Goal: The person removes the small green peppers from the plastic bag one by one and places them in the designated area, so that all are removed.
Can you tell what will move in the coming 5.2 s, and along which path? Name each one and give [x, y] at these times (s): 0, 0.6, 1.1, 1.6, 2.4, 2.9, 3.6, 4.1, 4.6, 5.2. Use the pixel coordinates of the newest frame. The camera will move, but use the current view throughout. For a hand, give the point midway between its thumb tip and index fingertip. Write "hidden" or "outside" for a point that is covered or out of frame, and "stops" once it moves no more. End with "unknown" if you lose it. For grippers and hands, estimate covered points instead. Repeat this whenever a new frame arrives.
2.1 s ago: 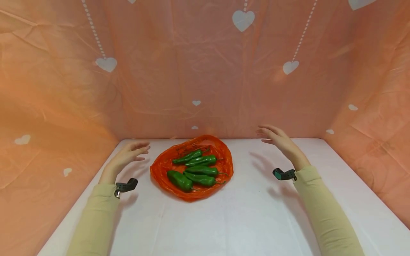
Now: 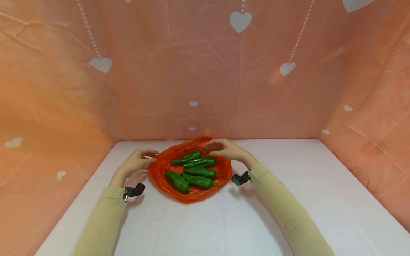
small green pepper: [200, 163] [200, 163] [200, 163] [199, 162] [199, 162] [199, 156] [197, 143] [202, 134] [216, 132] [236, 136]
right hand: [205, 151] [203, 157] [203, 159] [203, 161] [202, 162] [201, 156] [199, 145] [203, 137] [215, 136] [234, 141]

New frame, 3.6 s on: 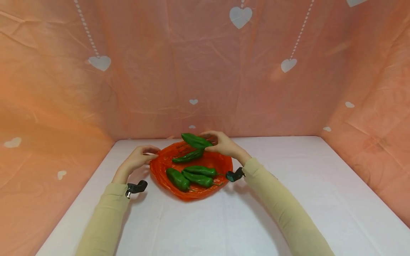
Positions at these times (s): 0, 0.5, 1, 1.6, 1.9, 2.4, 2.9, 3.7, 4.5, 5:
small green pepper: [197, 142] [202, 132] [216, 131] [236, 135] [244, 140] [252, 147] [254, 149] [251, 151] stops
right hand: [199, 143] [203, 135] [215, 134] [234, 139] [243, 144] [251, 151] [252, 152] [249, 154] stops

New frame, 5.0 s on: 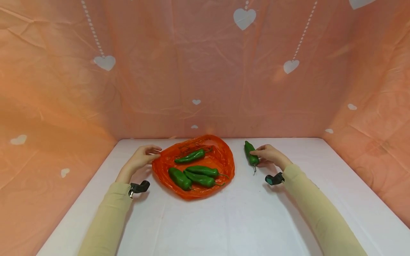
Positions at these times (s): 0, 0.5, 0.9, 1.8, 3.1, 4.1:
right hand: [250, 154] [253, 152] [254, 149] [248, 130] [211, 136] [195, 150]

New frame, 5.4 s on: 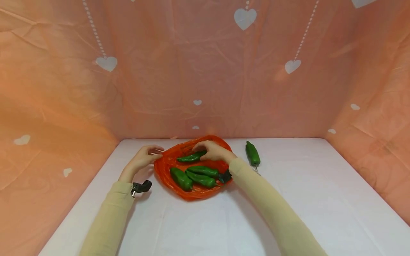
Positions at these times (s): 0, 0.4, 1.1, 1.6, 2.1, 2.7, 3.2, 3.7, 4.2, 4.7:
curved small green pepper: [192, 157] [192, 159] [190, 161] [191, 162] [191, 162] [192, 160] [193, 154] [195, 146] [199, 141] [208, 137]
right hand: [194, 155] [194, 156] [195, 158] [194, 159] [195, 160] [195, 159] [196, 154] [198, 146] [202, 142] [210, 138]

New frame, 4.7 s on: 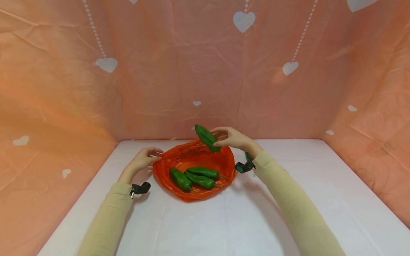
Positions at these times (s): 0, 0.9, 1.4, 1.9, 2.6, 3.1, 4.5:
curved small green pepper: [207, 138] [241, 136] [254, 139] [261, 142] [264, 147] [264, 151] [263, 155]
right hand: [209, 139] [242, 138] [256, 141] [263, 145] [266, 149] [265, 153] [263, 156]

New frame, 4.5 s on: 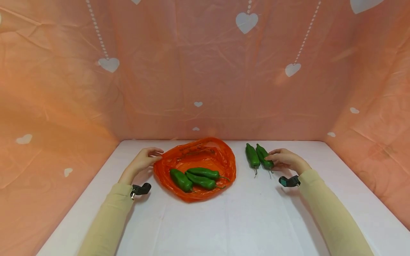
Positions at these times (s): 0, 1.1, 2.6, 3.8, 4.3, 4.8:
right hand: [264, 157] [264, 157] [264, 136] [235, 135] [222, 146] [214, 156]

